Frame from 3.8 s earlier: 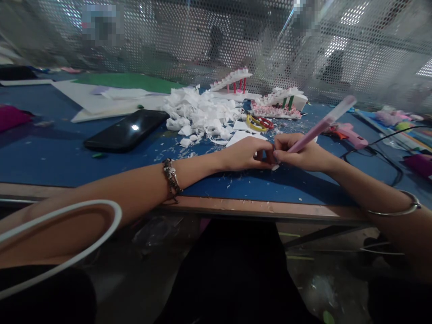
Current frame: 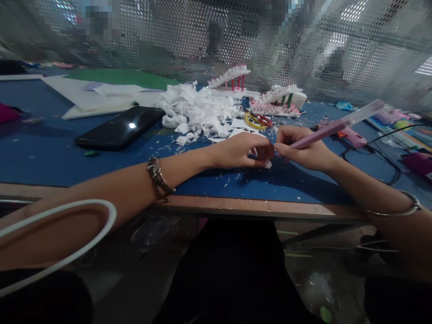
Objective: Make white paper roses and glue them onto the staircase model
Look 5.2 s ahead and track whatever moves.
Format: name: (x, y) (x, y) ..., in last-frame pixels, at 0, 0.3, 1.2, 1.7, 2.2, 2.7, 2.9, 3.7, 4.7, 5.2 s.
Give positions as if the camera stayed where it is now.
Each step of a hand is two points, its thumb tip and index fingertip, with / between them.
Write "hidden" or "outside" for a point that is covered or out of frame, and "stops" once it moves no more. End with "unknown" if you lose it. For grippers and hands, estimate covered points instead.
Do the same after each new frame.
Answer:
pink marker pen: (331, 129) (320, 136) (317, 139) (318, 138) (320, 137) (318, 139) (318, 138) (322, 142) (318, 138) (320, 137)
right hand: (272, 149)/(283, 151) (267, 154)/(278, 157) (268, 156)/(279, 159) (269, 155)/(280, 158) (267, 157)/(281, 160) stops

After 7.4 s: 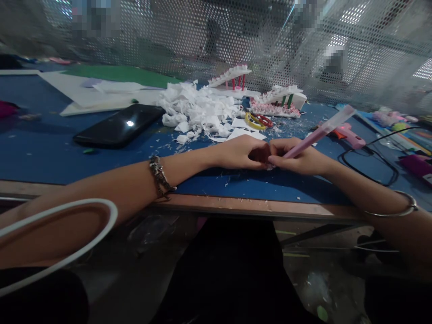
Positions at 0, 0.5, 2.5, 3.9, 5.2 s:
pink marker pen: (315, 136) (329, 127) (273, 158) stops
small white paper rose: (269, 167) (267, 164) (258, 106) (271, 122) (274, 121)
pink hot glue gun: (348, 134) (348, 134) (348, 134) (343, 81) (310, 79)
left hand: (269, 169)/(264, 164) (266, 161)/(270, 161) (259, 105)/(258, 108) (269, 119)/(271, 121) (273, 120)/(271, 121)
right hand: (268, 159)/(282, 161) (272, 145)/(284, 148) (290, 94)/(284, 89) (349, 112)/(350, 122) (312, 128)/(316, 125)

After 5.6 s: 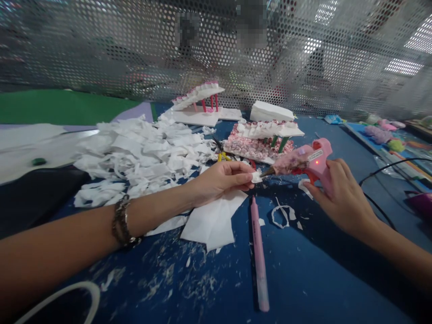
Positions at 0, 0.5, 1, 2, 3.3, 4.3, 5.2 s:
small white paper rose: (257, 177) (255, 175) (259, 161) hidden hidden hidden hidden
pink hot glue gun: (308, 160) (347, 142) (347, 163) stops
left hand: (257, 178)/(253, 176) (257, 178)/(251, 176) (261, 163)/(258, 162) (273, 157)/(273, 156) (258, 159)/(264, 159) (257, 158)/(262, 161) (255, 162)/(260, 164)
right hand: (305, 182)/(315, 168) (335, 164)/(352, 155) (334, 147)/(344, 137) (277, 133)/(274, 118) (273, 160)/(267, 157) (267, 157)/(268, 157) (270, 155)/(270, 155)

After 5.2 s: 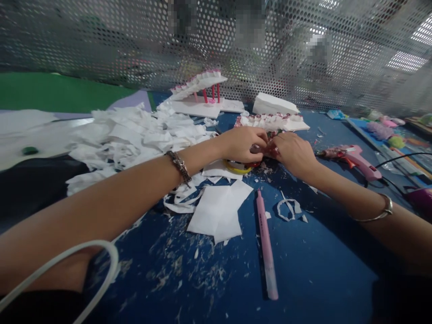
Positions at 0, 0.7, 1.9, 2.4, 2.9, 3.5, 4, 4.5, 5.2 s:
staircase model with green pillars and rose-covered base: (271, 132) (271, 132) (268, 126) (274, 114) (278, 102) (289, 78) (294, 82) (291, 86) (283, 86)
left hand: (259, 155)/(264, 157) (261, 153)/(271, 143) (251, 138)/(273, 89) (241, 134)/(264, 85) (254, 120)/(251, 62) (259, 105)/(247, 77) (265, 113)/(252, 81) (263, 116)/(252, 89) (256, 110)/(247, 77)
right hand: (274, 148)/(273, 149) (278, 148)/(278, 148) (292, 129)/(283, 116) (299, 118)/(287, 107) (303, 113)/(297, 94) (322, 93)/(327, 74) (314, 99)/(342, 64) (312, 103)/(341, 67) (322, 98)/(326, 80)

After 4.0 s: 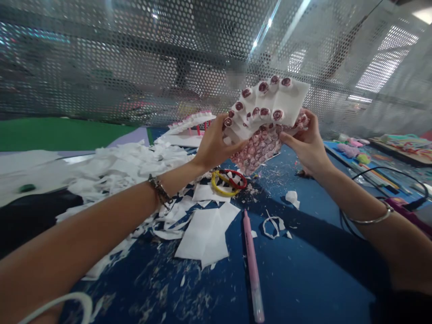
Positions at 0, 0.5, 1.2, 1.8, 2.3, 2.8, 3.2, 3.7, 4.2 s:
staircase model with green pillars and rose-covered base: (265, 122) (263, 125) (258, 124) (266, 116) (265, 116) (264, 114) (263, 115) (258, 135) (257, 129)
left hand: (246, 144)/(234, 121) (246, 146)/(235, 127) (239, 141)/(231, 118) (243, 138)/(232, 110) (243, 138)/(231, 109) (241, 138)/(230, 110) (241, 137)/(229, 111) (232, 141)/(230, 112) (233, 145)/(222, 145)
right hand: (280, 133)/(297, 110) (280, 135)/(296, 111) (287, 132)/(289, 119) (281, 137)/(296, 114) (283, 131)/(297, 113) (286, 128)/(298, 112) (285, 126)/(295, 113) (282, 133)/(280, 137) (283, 131)/(281, 136)

